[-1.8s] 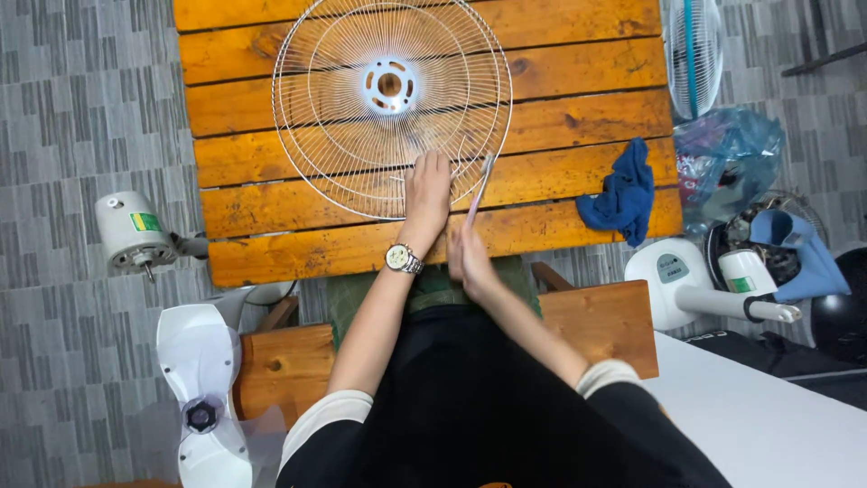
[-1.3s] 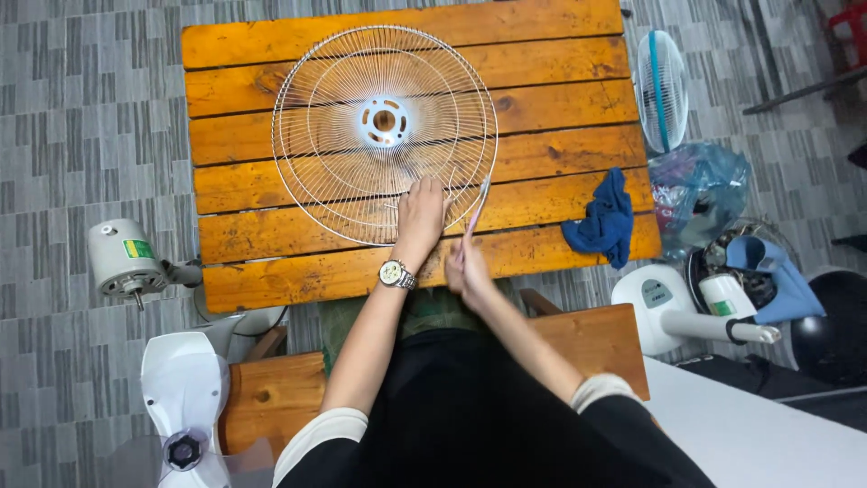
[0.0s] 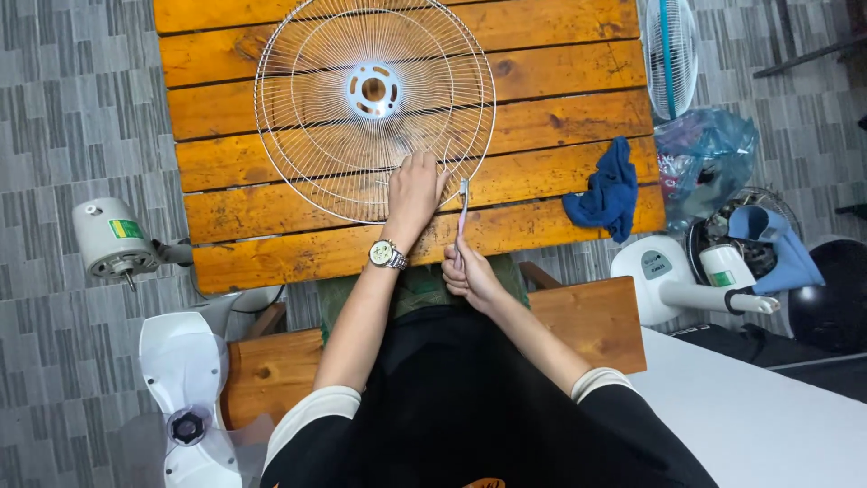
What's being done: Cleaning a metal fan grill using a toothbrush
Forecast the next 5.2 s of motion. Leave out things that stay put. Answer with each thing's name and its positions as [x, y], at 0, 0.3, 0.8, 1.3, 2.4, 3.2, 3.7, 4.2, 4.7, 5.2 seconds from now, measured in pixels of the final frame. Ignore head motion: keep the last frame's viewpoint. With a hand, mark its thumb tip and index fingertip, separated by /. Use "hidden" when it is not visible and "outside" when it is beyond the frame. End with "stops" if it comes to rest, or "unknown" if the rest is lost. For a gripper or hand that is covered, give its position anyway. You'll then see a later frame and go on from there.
white wire fan grill: [374, 91] [374, 96] [373, 95] [392, 153] [370, 98] [374, 96] [373, 97] [371, 95] [355, 96] [354, 96]
pink toothbrush: [462, 221] [505, 202] [486, 134] [501, 160] [517, 121] [498, 166] [511, 115] [495, 174] [483, 99] [491, 128]
left hand: [449, 179]/[433, 173] [449, 179]/[432, 174] [450, 182]/[433, 173] [452, 178]/[432, 171] [450, 182]/[432, 173] [450, 182]/[433, 177] [452, 178]/[433, 175] [448, 172]/[428, 178] [443, 161]/[424, 158] [443, 163]/[425, 175]
right hand: [463, 232]/[452, 257] [502, 223]/[489, 246] [486, 156]/[479, 176] [504, 190]/[501, 199] [523, 155]/[518, 123] [504, 196]/[501, 167] [515, 140]/[514, 114] [501, 200]/[497, 175] [490, 118]/[489, 96] [497, 159]/[494, 133]

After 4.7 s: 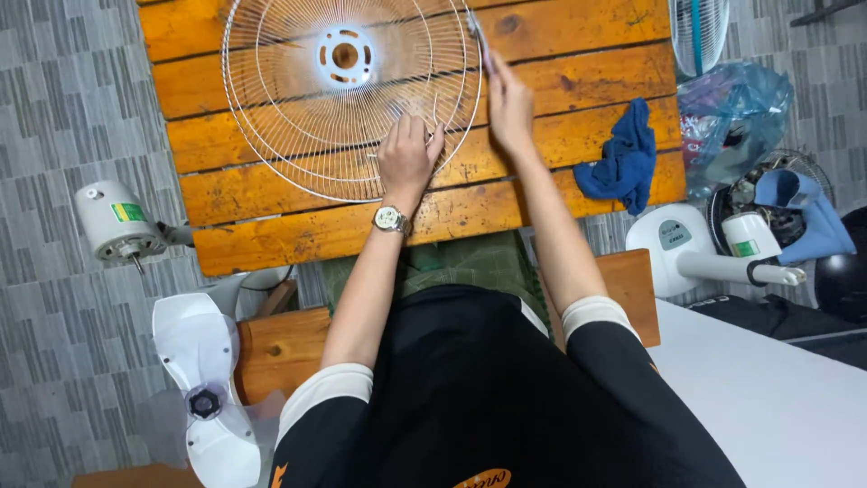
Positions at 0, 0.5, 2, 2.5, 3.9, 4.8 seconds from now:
pink toothbrush: [485, 54] [494, 87] [492, 161] [479, 82] [480, 83] [475, 117]
left hand: [443, 127]/[423, 123] [443, 128]/[424, 142] stops
right hand: [493, 76]/[492, 50] [500, 121]/[497, 93] [505, 187]/[503, 161] [485, 116]/[484, 84] [483, 116]/[487, 81] [476, 152]/[477, 115]

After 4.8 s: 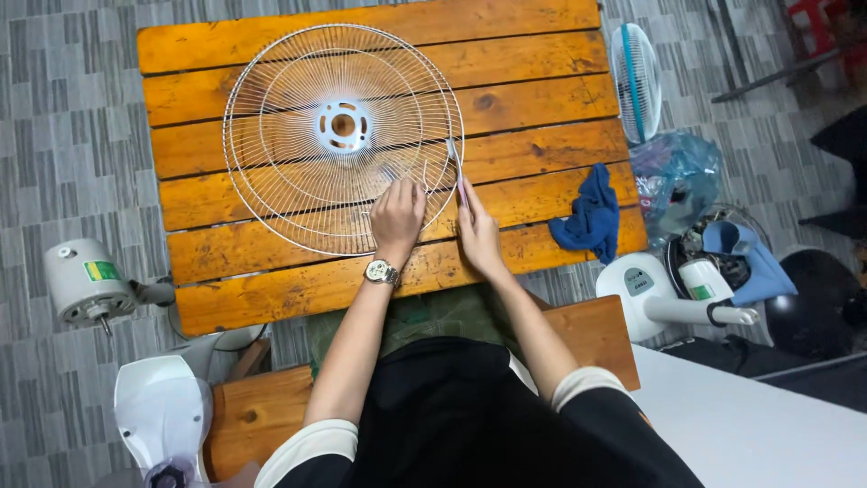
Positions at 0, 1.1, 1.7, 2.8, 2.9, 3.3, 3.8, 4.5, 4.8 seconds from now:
white wire fan grill: [344, 126] [343, 127] [372, 151] [378, 132] stops
pink toothbrush: [459, 179] [475, 231] [499, 221] [522, 173] [518, 148] [483, 184] [489, 154] [473, 154] [474, 182]
left hand: [419, 187]/[415, 198] [416, 186]/[410, 186] [425, 226]/[419, 225] [428, 192]/[422, 197] [426, 190]/[418, 183] stops
right hand: [462, 210]/[462, 177] [479, 262]/[475, 231] [505, 252]/[506, 221] [525, 208]/[527, 175] [520, 178]/[523, 148] [480, 218]/[481, 186] [483, 191]/[485, 160] [477, 191]/[471, 161] [478, 222]/[470, 190]

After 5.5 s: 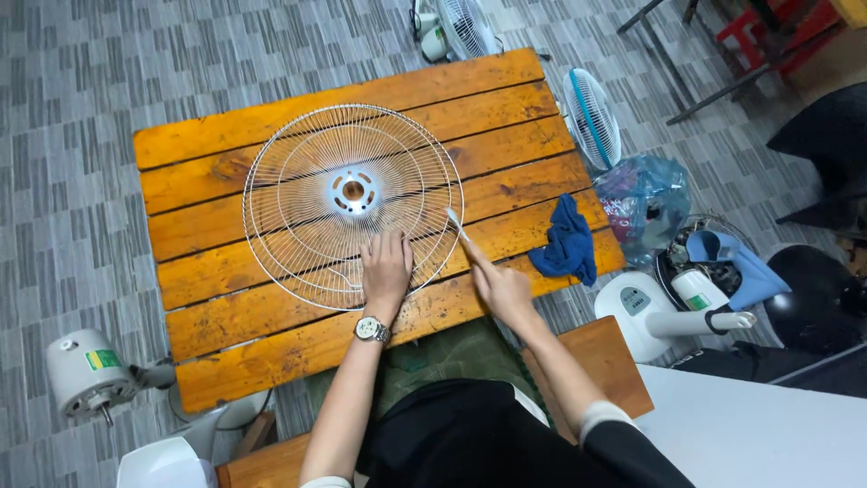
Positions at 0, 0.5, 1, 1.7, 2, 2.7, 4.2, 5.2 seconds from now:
pink toothbrush: [463, 237] [467, 191] [473, 243] [464, 189] [468, 220] [470, 195] [463, 191] [473, 225]
right hand: [475, 269]/[462, 243] [476, 214]/[467, 189] [477, 281]/[472, 253] [469, 200]/[463, 180] [473, 247]/[468, 220] [475, 222]/[469, 198] [468, 213]/[469, 191] [485, 256]/[481, 234]

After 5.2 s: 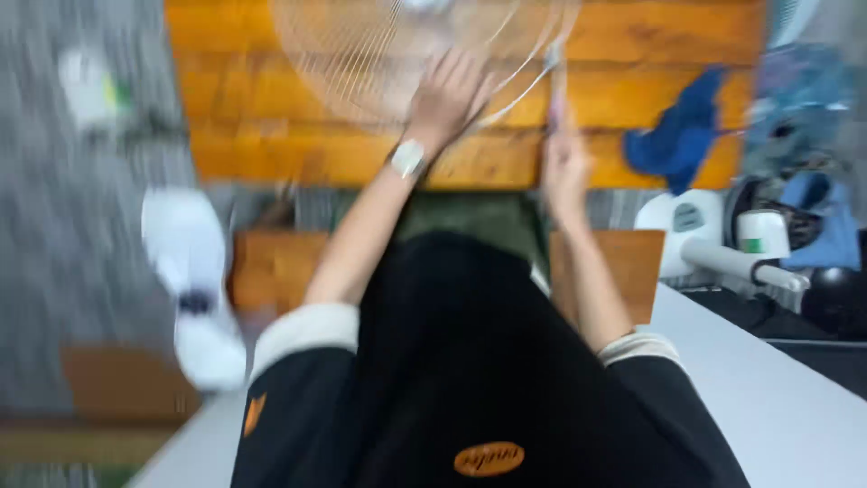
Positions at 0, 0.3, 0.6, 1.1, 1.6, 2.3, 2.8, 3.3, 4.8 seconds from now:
white wire fan grill: [425, 16] [431, 85] [425, 69] outside outside outside outside outside [438, 2]
pink toothbrush: [557, 98] [579, 59] [542, 105] [560, 52] [580, 90] [559, 79] [579, 61] outside [548, 112]
left hand: [487, 91]/[481, 68] [488, 105]/[479, 85] [488, 106]/[479, 87] [484, 104]/[479, 86] [480, 104]/[477, 84] [478, 102]/[478, 87] [436, 137]/[429, 129] [440, 125]/[425, 121] [469, 146]/[455, 110]
right hand: [554, 144]/[561, 113] [576, 77]/[582, 50] [537, 140]/[548, 109] [555, 87]/[564, 53] [580, 125]/[584, 92] [549, 119]/[556, 80] [580, 107]/[579, 69] [541, 9]/outside [526, 151]/[550, 118]

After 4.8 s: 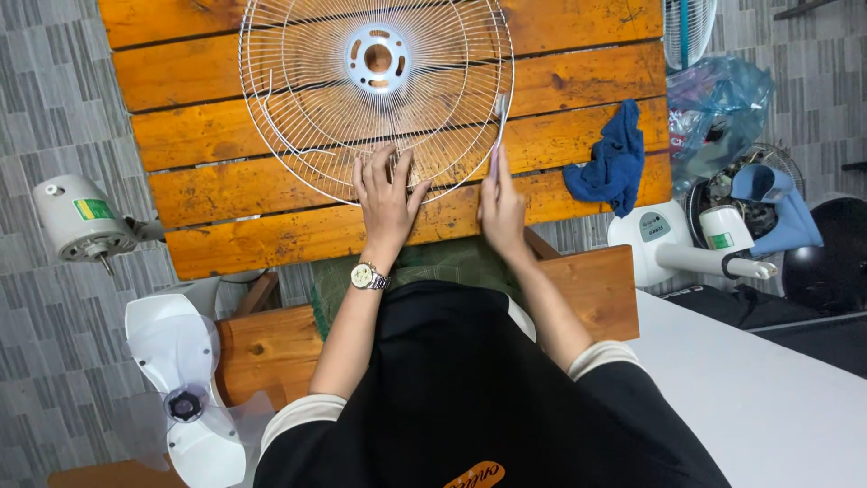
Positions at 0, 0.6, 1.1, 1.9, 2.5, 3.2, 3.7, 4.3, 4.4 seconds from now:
pink toothbrush: [499, 141] [488, 185] [509, 110] [512, 140] [711, 111] [705, 117] [639, 105] [476, 127] [521, 127]
left hand: [430, 182]/[412, 152] [431, 181]/[413, 152] [428, 182]/[410, 155] [425, 183]/[411, 157] [65, 228]/[69, 206] [89, 237]/[102, 218] [116, 241]/[164, 209] [397, 227]/[424, 208] [396, 225]/[409, 202]
right hand: [485, 179]/[501, 145] [478, 215]/[493, 179] [497, 137]/[512, 107] [511, 173]/[517, 137] [711, 149]/[713, 116] [714, 154]/[696, 176] [650, 147]/[638, 167] [484, 170]/[486, 134] [517, 167]/[527, 134]

